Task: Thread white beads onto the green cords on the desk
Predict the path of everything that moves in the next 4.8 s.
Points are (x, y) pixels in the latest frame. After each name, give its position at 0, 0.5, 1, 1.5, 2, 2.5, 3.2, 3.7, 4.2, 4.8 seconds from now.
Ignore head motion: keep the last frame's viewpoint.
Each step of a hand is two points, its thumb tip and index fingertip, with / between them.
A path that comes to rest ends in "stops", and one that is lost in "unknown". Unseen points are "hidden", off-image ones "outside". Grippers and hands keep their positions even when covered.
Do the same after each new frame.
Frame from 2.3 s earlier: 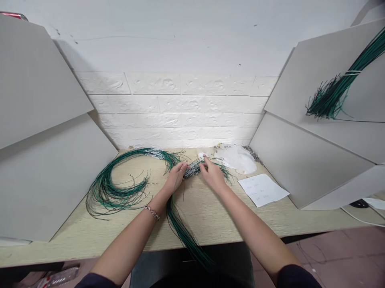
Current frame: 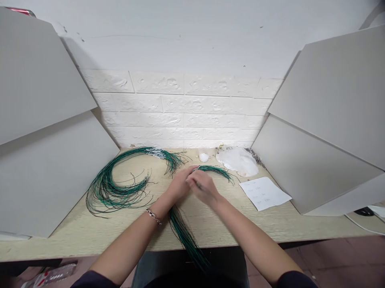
left hand: (196, 176)/(201, 170) (192, 172)/(197, 170) (193, 173)/(195, 167) (176, 157)/(180, 154) (178, 156)/(182, 157) (182, 159)/(186, 161) stops
right hand: (190, 178)/(189, 182) (189, 180)/(184, 173) (187, 183)/(181, 178) (205, 166)/(202, 164) (203, 166)/(203, 167) (201, 167)/(201, 168) (200, 163)/(198, 161) (201, 163)/(198, 160) (201, 164)/(198, 160) (206, 163)/(202, 156)

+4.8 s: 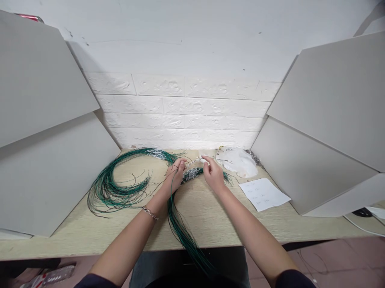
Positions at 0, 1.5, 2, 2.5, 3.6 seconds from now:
small bunch of green cords with white beads: (183, 169) (187, 174) (183, 181) (185, 175) (172, 168)
left hand: (184, 161)/(188, 162) (195, 171)/(202, 169) unknown
right hand: (206, 164)/(202, 157) (192, 173)/(190, 171) (185, 182)/(180, 179) (187, 180)/(181, 174) (169, 186)/(171, 186)

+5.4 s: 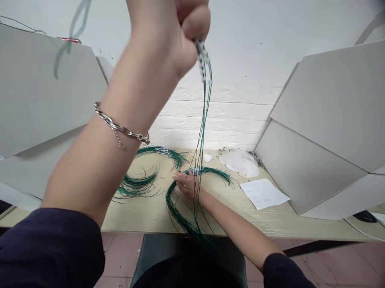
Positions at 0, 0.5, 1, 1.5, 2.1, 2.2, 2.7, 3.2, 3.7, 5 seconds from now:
small bunch of green cords with white beads: (205, 70) (178, 118) (121, 149) (105, 171) (161, 218) (161, 219) (157, 210) (144, 194) (130, 177) (127, 165)
left hand: outside (148, 68)/(153, 81) (69, 89)/(77, 115) unknown
right hand: (178, 182)/(171, 179) (184, 213)/(179, 212) (182, 208)/(194, 217) (184, 212)/(187, 218) (183, 215)/(184, 221) (181, 217)/(183, 223) (182, 218)/(181, 219) (182, 221)/(180, 212) (187, 227)/(188, 197) (316, 275)/outside

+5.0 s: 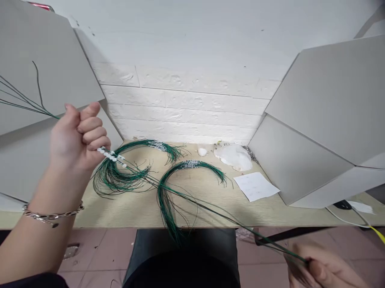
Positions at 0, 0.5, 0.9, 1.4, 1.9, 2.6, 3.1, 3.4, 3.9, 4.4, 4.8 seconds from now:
small bunch of green cords with white beads: (114, 158) (158, 193) (159, 195) (166, 197) (166, 199) (171, 201) (174, 200) (176, 200) (177, 200) (179, 199) (176, 207)
left hand: (69, 102)/(96, 106) (138, 150)/(162, 151) (143, 156)/(166, 159) (156, 156)/(180, 161) (153, 157)/(175, 162) (158, 159)/(165, 180) (168, 179)/(160, 186) (169, 184)/(162, 185) (168, 181)/(170, 189) (170, 179)/(173, 174) (164, 165)/(168, 165)

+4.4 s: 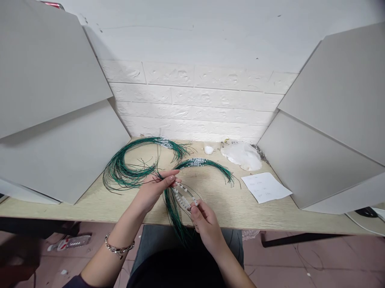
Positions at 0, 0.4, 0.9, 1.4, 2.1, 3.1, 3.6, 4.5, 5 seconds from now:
small bunch of green cords with white beads: (184, 198) (181, 206) (176, 212) (179, 224) (184, 202) (186, 209) (185, 208) (183, 212) (179, 211)
left hand: (176, 177)/(178, 171) (170, 163)/(174, 163) (170, 157)/(174, 160) (170, 161)/(177, 167) (187, 187)/(189, 176) (181, 192)/(182, 193) (178, 178)/(179, 178) (172, 174)/(183, 171) (176, 178)/(184, 177)
right hand: (192, 206)/(191, 215) (193, 211)/(186, 221) (183, 226)/(180, 237) (192, 216)/(178, 222) (185, 202)/(178, 209) (192, 204)/(185, 208) (190, 205)/(185, 212) (189, 206)/(185, 216) (184, 210)/(182, 221)

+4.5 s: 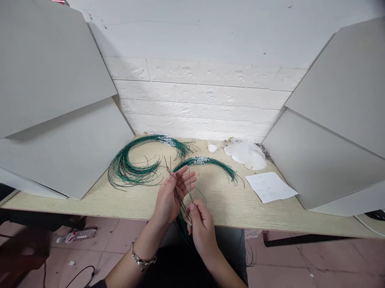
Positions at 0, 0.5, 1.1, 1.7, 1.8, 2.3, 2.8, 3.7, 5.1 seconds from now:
small bunch of green cords with white beads: (186, 210) (183, 208) (181, 206) (174, 201) (174, 201) (175, 200) (177, 197) (179, 198) (180, 201)
left hand: (175, 172)/(186, 168) (180, 175)/(188, 175) (160, 156)/(168, 153) (141, 150)/(145, 150) (141, 150)/(144, 150) (145, 150)/(148, 152) (148, 153)/(150, 155) (148, 155)/(150, 157) (153, 158)/(155, 160)
right hand: (192, 204)/(188, 214) (188, 208)/(185, 219) (175, 222)/(177, 209) (181, 216)/(187, 217) (182, 216)/(188, 221) (186, 216)/(178, 208) (186, 211)/(190, 215) (190, 209)/(186, 213) (185, 212)/(190, 220)

